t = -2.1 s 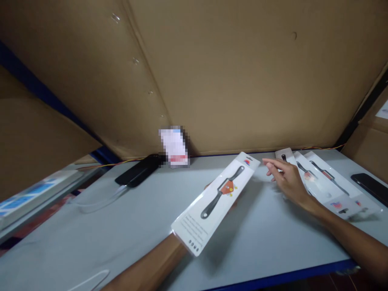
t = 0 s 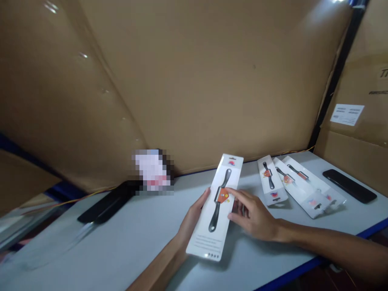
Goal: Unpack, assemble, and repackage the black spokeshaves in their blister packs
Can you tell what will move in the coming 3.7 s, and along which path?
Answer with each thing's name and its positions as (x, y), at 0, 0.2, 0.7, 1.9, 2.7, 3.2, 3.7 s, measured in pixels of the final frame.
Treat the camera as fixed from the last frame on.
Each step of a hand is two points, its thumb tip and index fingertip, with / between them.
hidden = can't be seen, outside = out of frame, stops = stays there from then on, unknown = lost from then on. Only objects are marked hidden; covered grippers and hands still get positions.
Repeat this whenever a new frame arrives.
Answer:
white and yellow printed backing card: (217, 207) (216, 208) (208, 220) (215, 203) (215, 205) (216, 201) (215, 201)
clear plastic blister shell: (217, 207) (216, 208) (208, 220) (215, 203) (215, 205) (216, 201) (215, 201)
left hand: (215, 190)/(229, 194) (212, 188)/(228, 195) (206, 185)/(228, 194) (209, 183)/(220, 178) (211, 181)/(223, 183) (216, 180)/(225, 180) (213, 177)/(222, 176)
right hand: (229, 214)/(222, 191) (227, 217)/(221, 192) (241, 184)/(245, 185) (222, 239)/(221, 236) (221, 249)/(218, 253) (221, 243)/(217, 243) (220, 238)/(215, 245)

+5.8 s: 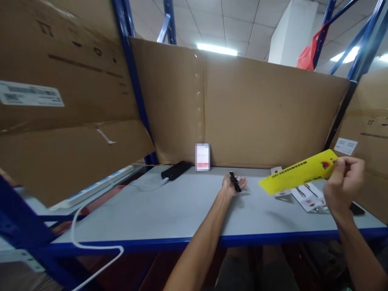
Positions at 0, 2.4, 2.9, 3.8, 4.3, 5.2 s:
white and yellow printed backing card: (299, 172) (270, 193) stops
black spokeshave: (235, 182) (247, 188) stops
clear plastic blister shell: (241, 185) (217, 182) (213, 186) stops
left hand: (233, 171)/(237, 173) (220, 168)/(217, 165) (238, 171)/(240, 171) (245, 179)/(243, 178) stops
right hand: (337, 159)/(332, 161) (241, 183)/(243, 182) (248, 174)/(252, 178) (262, 174)/(264, 173) (257, 179)/(259, 176) (252, 178)/(254, 175)

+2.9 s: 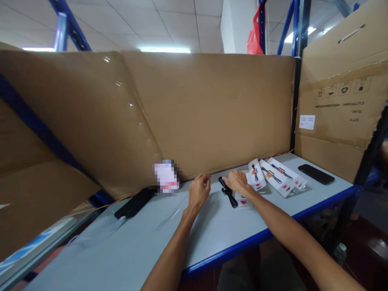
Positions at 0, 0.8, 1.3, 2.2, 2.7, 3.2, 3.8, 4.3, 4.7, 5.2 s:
white and yellow printed backing card: (242, 194) (242, 194) (242, 194) (242, 194) (242, 194) (242, 194) (242, 194) (242, 194) (249, 197) (246, 212)
left hand: (211, 179)/(214, 178) (221, 184)/(220, 183) (224, 187)/(222, 182) (223, 185)/(220, 184) (219, 185)/(216, 182) (209, 179)/(205, 172) (211, 180)/(209, 173) (223, 185)/(219, 183) (223, 186)/(219, 183) (224, 189)/(221, 186)
right hand: (223, 178)/(230, 180) (239, 172)/(242, 169) (235, 179)/(238, 175) (230, 180)/(232, 175) (231, 181)/(233, 177) (232, 175)/(235, 173) (234, 177)/(236, 173) (234, 178)/(238, 174) (248, 192)/(253, 189) (259, 243)/(254, 226)

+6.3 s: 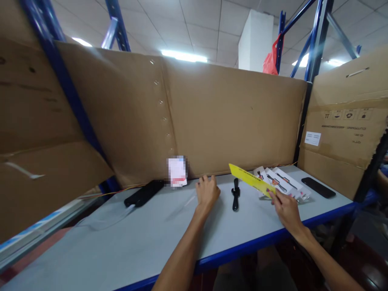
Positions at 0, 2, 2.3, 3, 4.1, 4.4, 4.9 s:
white and yellow printed backing card: (252, 181) (225, 190) (215, 203) (205, 198) stops
clear plastic blister shell: (189, 200) (201, 198) (201, 195) (190, 200) stops
left hand: (215, 185)/(214, 180) (205, 180)/(199, 180) (205, 190)/(203, 186) (226, 180)/(227, 180) (236, 194)/(229, 199) (233, 198)/(229, 199) (235, 197)/(229, 201)
right hand: (271, 192)/(266, 190) (234, 205)/(224, 199) (223, 218)/(217, 215) (274, 181)/(272, 184) (244, 175)/(247, 179) (230, 190)/(233, 190) (230, 191)/(232, 191)

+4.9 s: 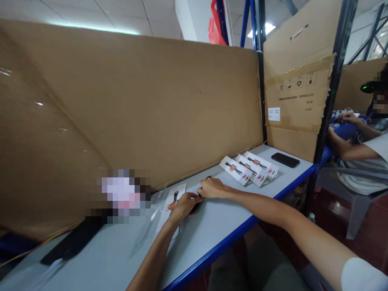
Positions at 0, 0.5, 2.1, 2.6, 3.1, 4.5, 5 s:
black spokeshave: (199, 199) (203, 189) (197, 191) stops
left hand: (207, 196)/(201, 201) (201, 192)/(200, 195) (203, 191)/(200, 190) (203, 190)/(199, 189) unknown
right hand: (200, 191)/(204, 190) (200, 188)/(204, 192) (207, 183)/(201, 184) (208, 181)/(202, 184) (209, 182)/(203, 185) (208, 182)/(203, 184) (202, 185)/(201, 187)

